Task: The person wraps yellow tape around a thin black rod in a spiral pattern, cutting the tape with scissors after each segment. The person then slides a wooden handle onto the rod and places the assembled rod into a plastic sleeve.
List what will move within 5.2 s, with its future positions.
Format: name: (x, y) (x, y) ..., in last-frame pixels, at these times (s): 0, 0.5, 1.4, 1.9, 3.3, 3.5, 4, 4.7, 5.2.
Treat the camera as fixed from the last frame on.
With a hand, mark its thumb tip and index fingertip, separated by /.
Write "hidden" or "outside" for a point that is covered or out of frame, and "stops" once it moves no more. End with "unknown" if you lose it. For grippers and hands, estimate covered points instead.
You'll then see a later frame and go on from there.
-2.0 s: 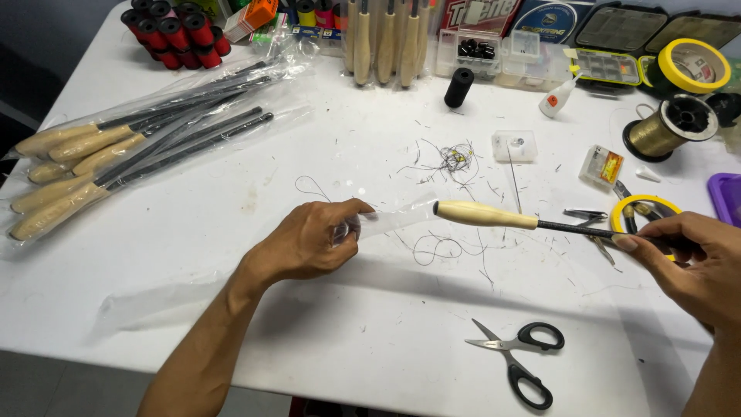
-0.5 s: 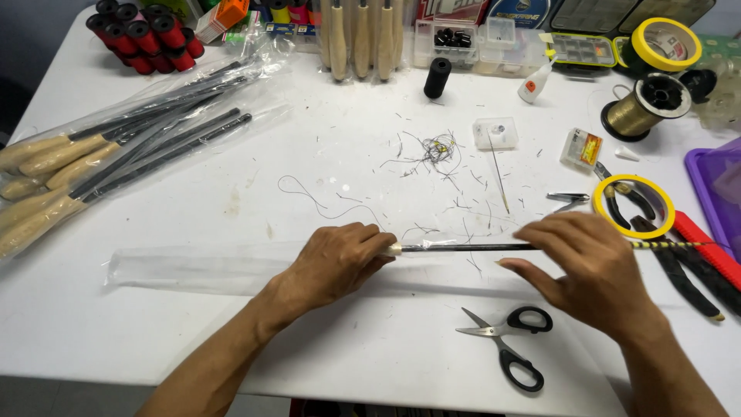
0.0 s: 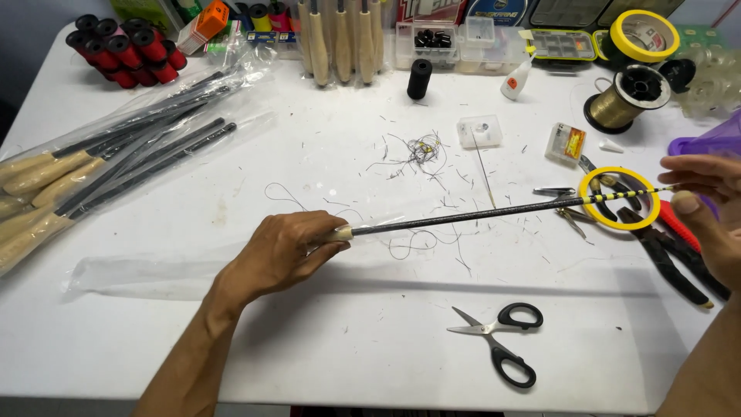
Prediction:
black rod with wooden handle: (467, 217) (463, 218) (441, 230) (418, 231) (344, 233) (348, 231) (353, 228) (361, 229) (362, 229)
clear plastic sleeve: (226, 269) (221, 269) (249, 263) (275, 256) (333, 238) (342, 234) (351, 230) (361, 231) (364, 228)
left hand: (344, 243)/(341, 236) (344, 248)/(342, 238) (367, 249)/(362, 240) (391, 248)/(389, 226) (476, 209)/(439, 219) (490, 207)/(458, 220) (501, 197)/(473, 221) (455, 203)/(437, 184) (308, 252)/(310, 253)
right hand: (672, 195)/(671, 161) (668, 187)/(666, 170) (630, 202)/(631, 193) (598, 208)/(600, 198) (551, 203)/(526, 198) (546, 211)/(522, 191) (534, 219)/(520, 188) (527, 215)/(517, 196) (527, 213)/(523, 183)

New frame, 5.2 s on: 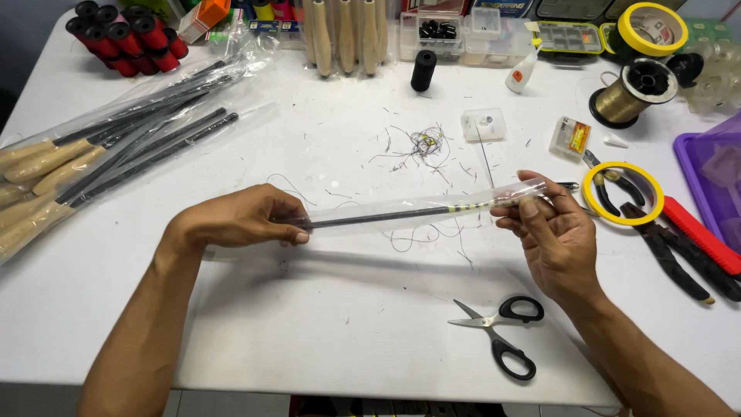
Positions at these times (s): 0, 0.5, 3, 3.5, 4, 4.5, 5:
black rod with wooden handle: (361, 219) (343, 110) (444, 174) (449, 145) (458, 164) (382, 88) (257, 12)
clear plastic sleeve: (364, 218) (349, 109) (451, 177) (456, 148) (464, 167) (386, 88) (262, 12)
left hand: (308, 241)/(309, 242) (359, 159)/(344, 152) (436, 246)/(424, 227) (454, 220)/(430, 209) (414, 261)/(412, 240) (369, 182)/(369, 183) (274, 53)/(270, 33)
right hand: (527, 204)/(524, 175) (430, 215)/(425, 168) unknown

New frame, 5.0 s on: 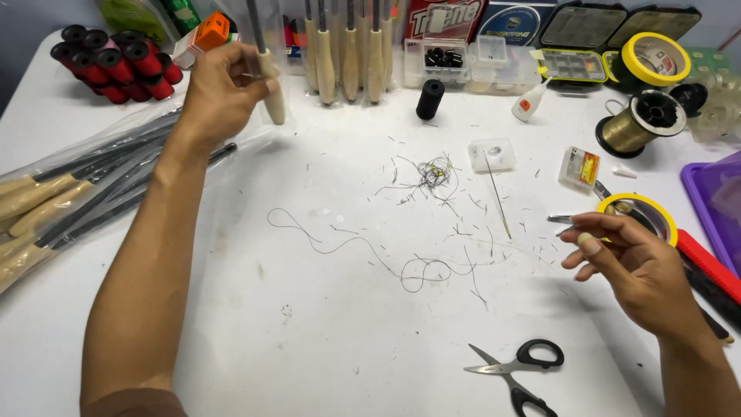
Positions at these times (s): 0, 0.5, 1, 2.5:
black rod with wooden handle: (261, 44) (276, 34) (286, 38) (285, 43)
clear plastic sleeve: (265, 44) (279, 34) (289, 38) (286, 43)
left hand: (276, 83)/(273, 64) (286, 49)/(280, 33) (293, 49)/(292, 31) (202, 58)/(198, 48)
right hand: (586, 242)/(574, 223) (586, 244)/(574, 229) (579, 247)/(567, 231) (574, 252)/(561, 237)

